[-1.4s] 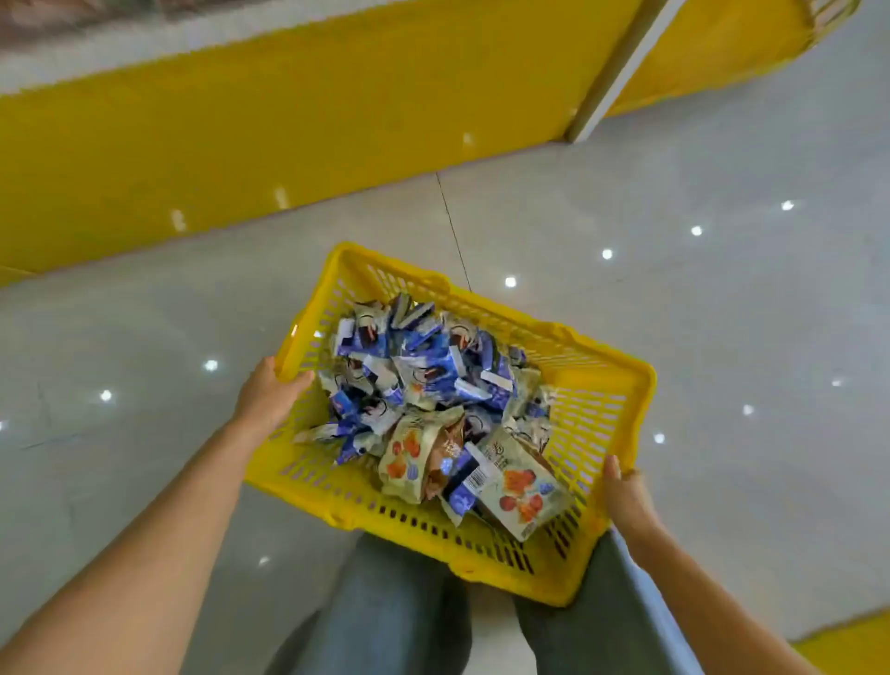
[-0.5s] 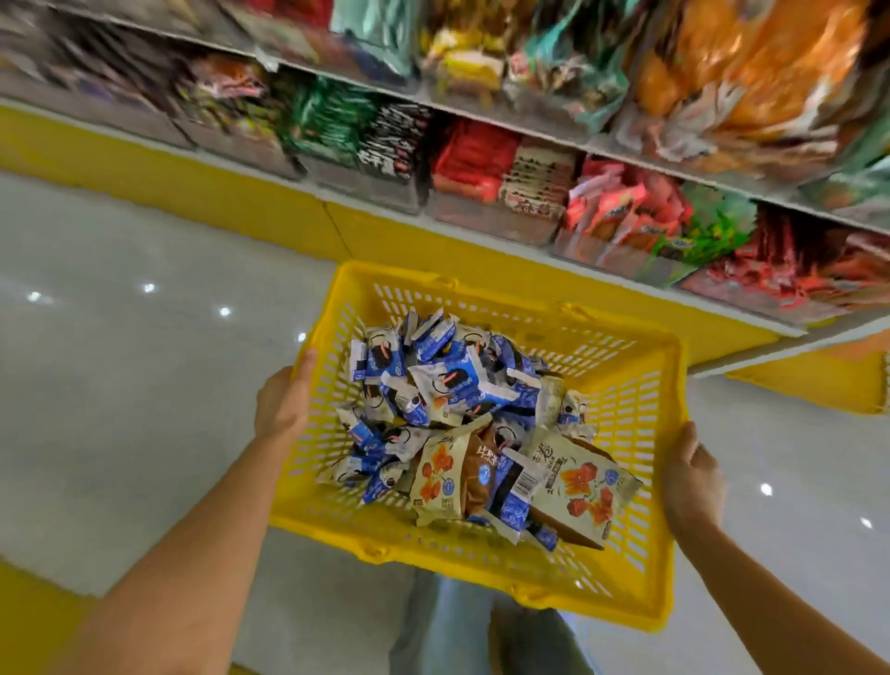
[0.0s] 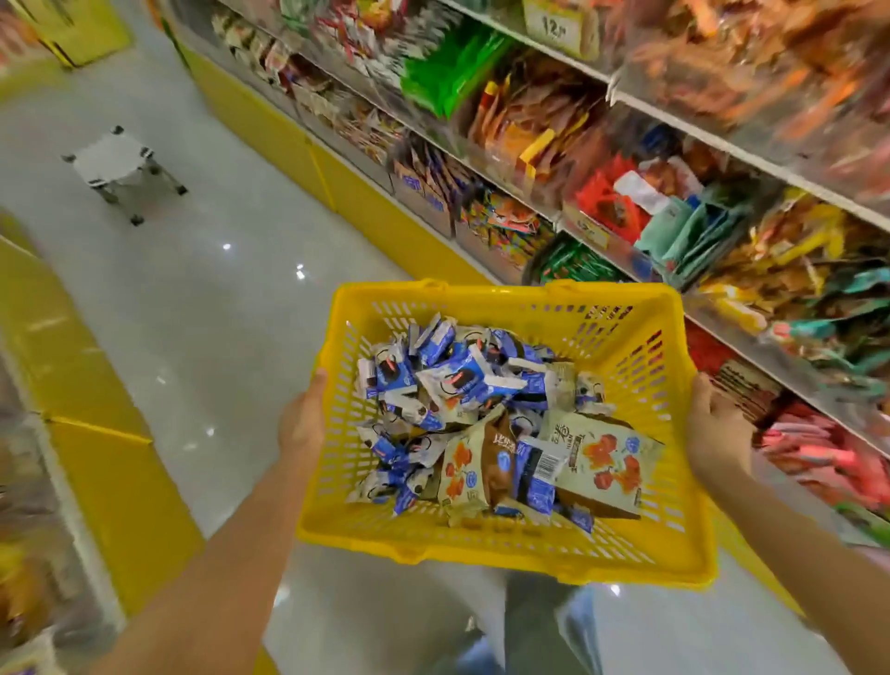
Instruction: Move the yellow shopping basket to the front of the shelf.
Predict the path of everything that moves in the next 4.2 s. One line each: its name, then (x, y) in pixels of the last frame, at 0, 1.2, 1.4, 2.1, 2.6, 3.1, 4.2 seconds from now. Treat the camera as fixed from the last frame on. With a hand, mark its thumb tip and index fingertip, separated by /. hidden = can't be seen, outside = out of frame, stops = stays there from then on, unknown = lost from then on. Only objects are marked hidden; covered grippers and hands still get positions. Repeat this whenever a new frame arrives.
yellow shopping basket: (508, 429) (145, 132) (126, 98) (13, 40) outside outside (87, 4)
left hand: (316, 364)/(324, 393) outside/(13, 193) outside/(0, 163) outside outside outside outside
right hand: (702, 372)/(691, 396) (229, 23)/(254, 52) outside/(218, 21) outside outside outside outside/(137, 8)

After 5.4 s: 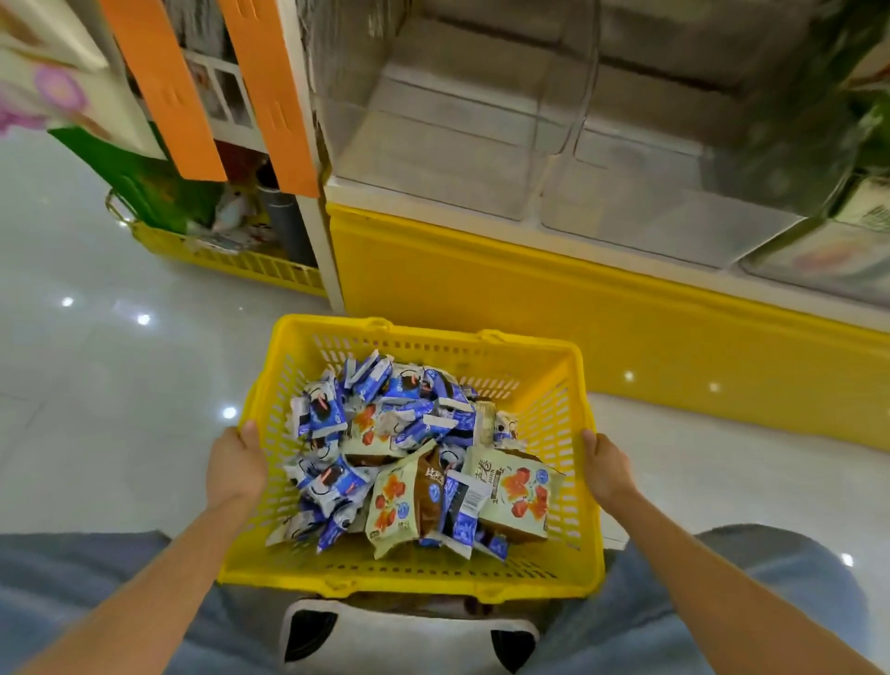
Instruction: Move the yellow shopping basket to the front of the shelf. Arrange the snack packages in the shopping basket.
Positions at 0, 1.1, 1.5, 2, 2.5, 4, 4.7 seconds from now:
blue and white snack packet: (463, 509) (466, 472) (467, 447) (377, 424) (364, 424) hidden hidden
blue and white snack packet: hidden hidden hidden (407, 422) (351, 440) (483, 403) hidden
left hand: (243, 420)/(251, 446) (431, 530)/(432, 489) (449, 525)/(444, 477) (345, 454)/(343, 436) (326, 445)/(335, 431) (482, 403)/(464, 377) (238, 433)/(251, 445)
right hand: (586, 427)/(583, 448) (455, 520)/(470, 518) (447, 500)/(445, 470) (407, 439)/(408, 397) (356, 425)/(358, 438) (520, 411)/(521, 410) (337, 463)/(347, 438)

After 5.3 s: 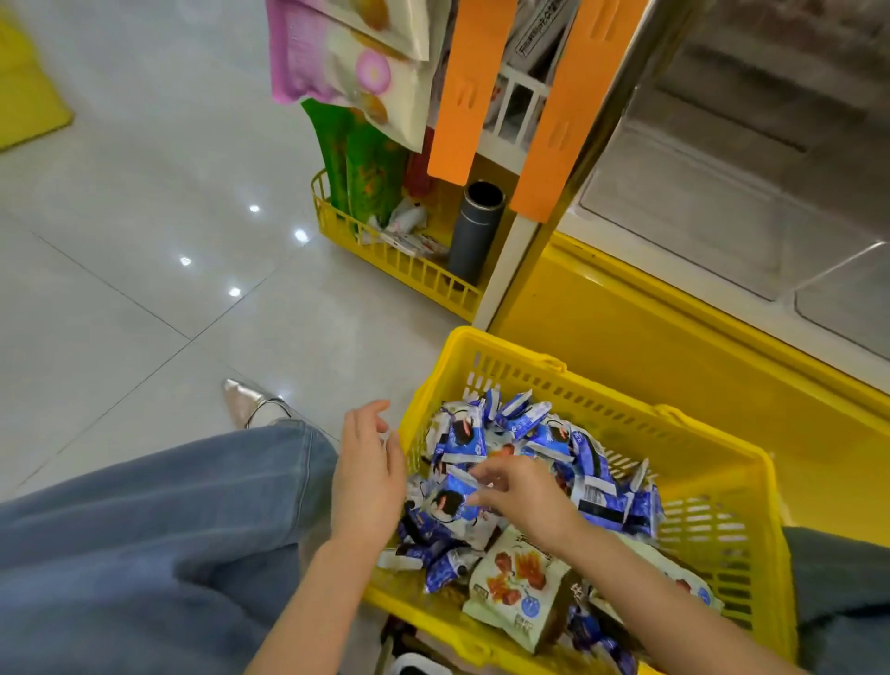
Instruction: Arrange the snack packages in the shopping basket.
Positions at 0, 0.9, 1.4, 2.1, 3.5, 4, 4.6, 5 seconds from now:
yellow shopping basket: (577, 529) (577, 529) (577, 529) (577, 529) (577, 529) (574, 516) (577, 500) (576, 498)
blue and white snack packet: (456, 501) (406, 423) (402, 429) (393, 408) hidden hidden hidden hidden
blue and white snack packet: hidden (452, 528) (489, 447) (403, 443) (603, 451) hidden hidden hidden
blue and white snack packet: hidden hidden hidden hidden hidden (464, 426) (482, 400) (454, 422)
left hand: (398, 426)/(393, 400) (415, 426)/(406, 412) (412, 433)/(404, 421) (409, 432)/(409, 415) (608, 444)/(614, 421) (411, 442)/(408, 458) (417, 412)/(409, 415) (438, 392)/(447, 392)
right hand: (464, 495)/(462, 482) (454, 536)/(458, 498) (502, 452)/(494, 441) (462, 481)/(463, 483) (640, 468)/(636, 439) (468, 437)/(479, 406) (476, 413)/(480, 401) (465, 418)/(463, 400)

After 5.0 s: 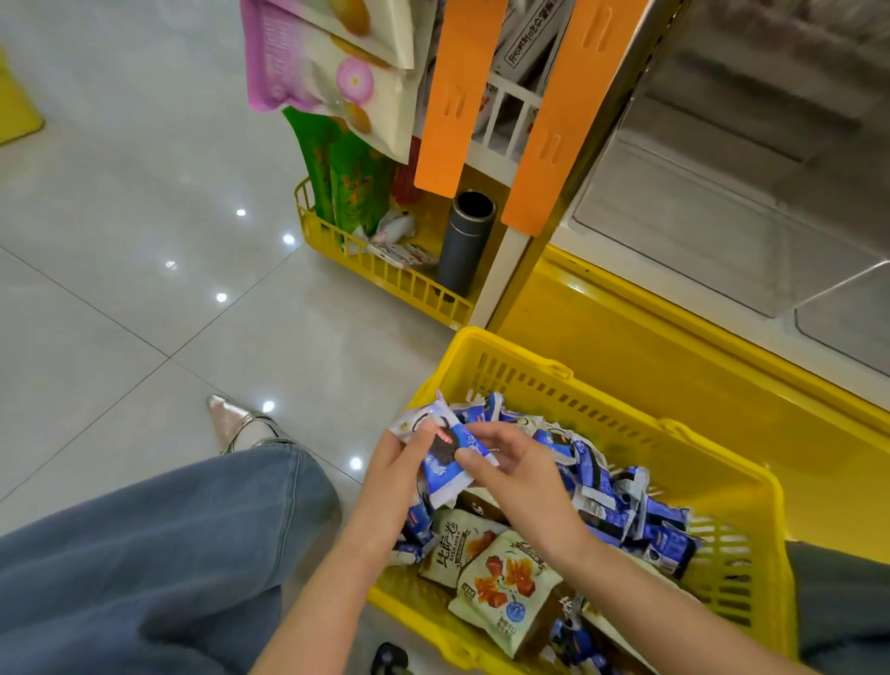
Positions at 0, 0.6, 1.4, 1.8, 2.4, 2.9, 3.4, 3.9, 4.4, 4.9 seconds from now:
blue and white snack packet: (445, 451) (369, 431) (420, 459) (424, 461) hidden hidden hidden hidden hidden hidden
blue and white snack packet: hidden (444, 447) (434, 477) (440, 479) (533, 474) (676, 514) hidden hidden hidden hidden
blue and white snack packet: hidden hidden (557, 444) (537, 440) (628, 468) (711, 524) hidden hidden hidden hidden
blue and white snack packet: hidden hidden hidden hidden hidden hidden hidden (435, 469) (463, 468) (437, 495)
left hand: (429, 419)/(437, 418) (359, 401)/(359, 395) (461, 455)/(461, 444) (461, 462)/(443, 444) (566, 458)/(512, 432) (713, 509)/(687, 478) (400, 446)/(397, 420) (399, 453)/(398, 476) (403, 451)/(405, 412) (450, 495)/(456, 481)
right hand: (457, 447)/(455, 428) (434, 436)/(442, 433) (461, 473)/(450, 475) (528, 445)/(545, 416) (614, 461)/(626, 454) (708, 504)/(698, 501) (544, 476)/(535, 476) (429, 473)/(438, 464) (484, 441)/(492, 462) (470, 444)/(465, 465)

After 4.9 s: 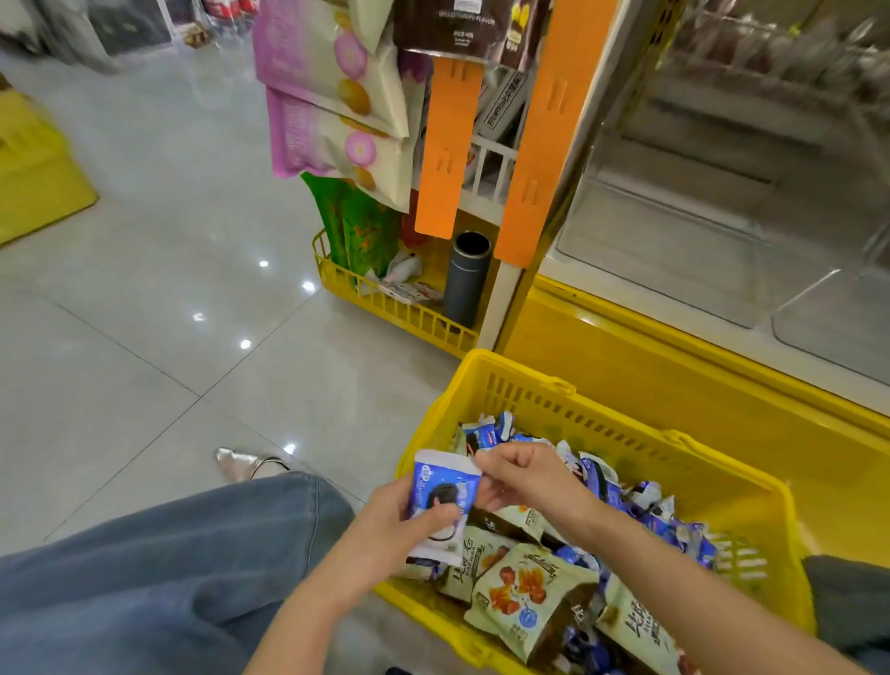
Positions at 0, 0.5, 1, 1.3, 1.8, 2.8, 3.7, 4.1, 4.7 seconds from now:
blue and white snack packet: (442, 504) (376, 462) (373, 460) (381, 459) hidden hidden hidden hidden hidden
blue and white snack packet: hidden (415, 558) (429, 502) (398, 471) (361, 434) (381, 438) (438, 462) (602, 476) hidden
blue and white snack packet: hidden hidden hidden hidden (437, 514) (455, 500) (480, 478) (666, 494) hidden
left hand: (455, 504)/(459, 490) (385, 452)/(388, 443) (385, 450)/(384, 439) (423, 465)/(406, 441) (380, 424)/(362, 412) (391, 437)/(377, 417) (464, 460)/(444, 445) (626, 494)/(600, 473) (433, 427)/(424, 401)
right hand: (471, 456)/(467, 475) (421, 565)/(413, 554) (445, 465)/(438, 472) (410, 441)/(405, 438) (423, 525)/(440, 494) (434, 494)/(447, 475) (466, 425)/(471, 459) (664, 476)/(673, 480) (545, 448)/(551, 416)

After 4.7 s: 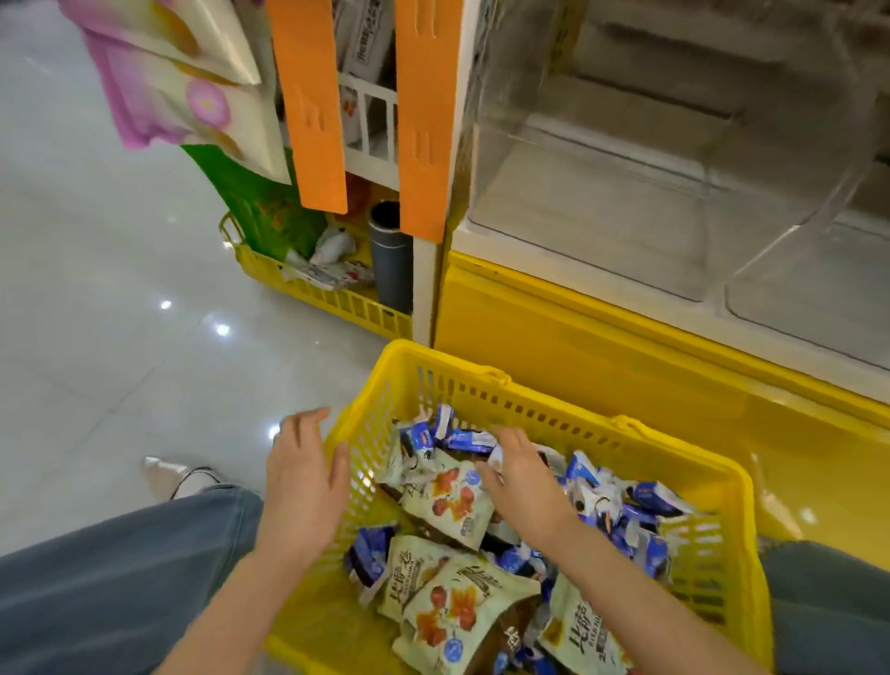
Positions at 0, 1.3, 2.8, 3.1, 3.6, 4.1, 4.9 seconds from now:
blue and white snack packet: (414, 445) (404, 467) (291, 454) (287, 456) (307, 490) hidden hidden
blue and white snack packet: (442, 422) (418, 417) (258, 410) (273, 405) hidden hidden hidden
blue and white snack packet: (370, 554) (370, 554) (362, 551) (361, 526) (312, 441) (245, 447) (249, 442)
left hand: (338, 443)/(328, 412) (383, 480)/(384, 466) (279, 426)/(261, 418) (273, 428)/(273, 421) (286, 424)/(306, 426) (267, 434)/(250, 418) (276, 416)/(265, 411)
right hand: (475, 452)/(483, 412) (429, 424)/(430, 407) (349, 573)/(360, 548) (353, 544)/(357, 521) (320, 439)/(319, 415) (363, 537)/(362, 518) (342, 573)/(350, 549)

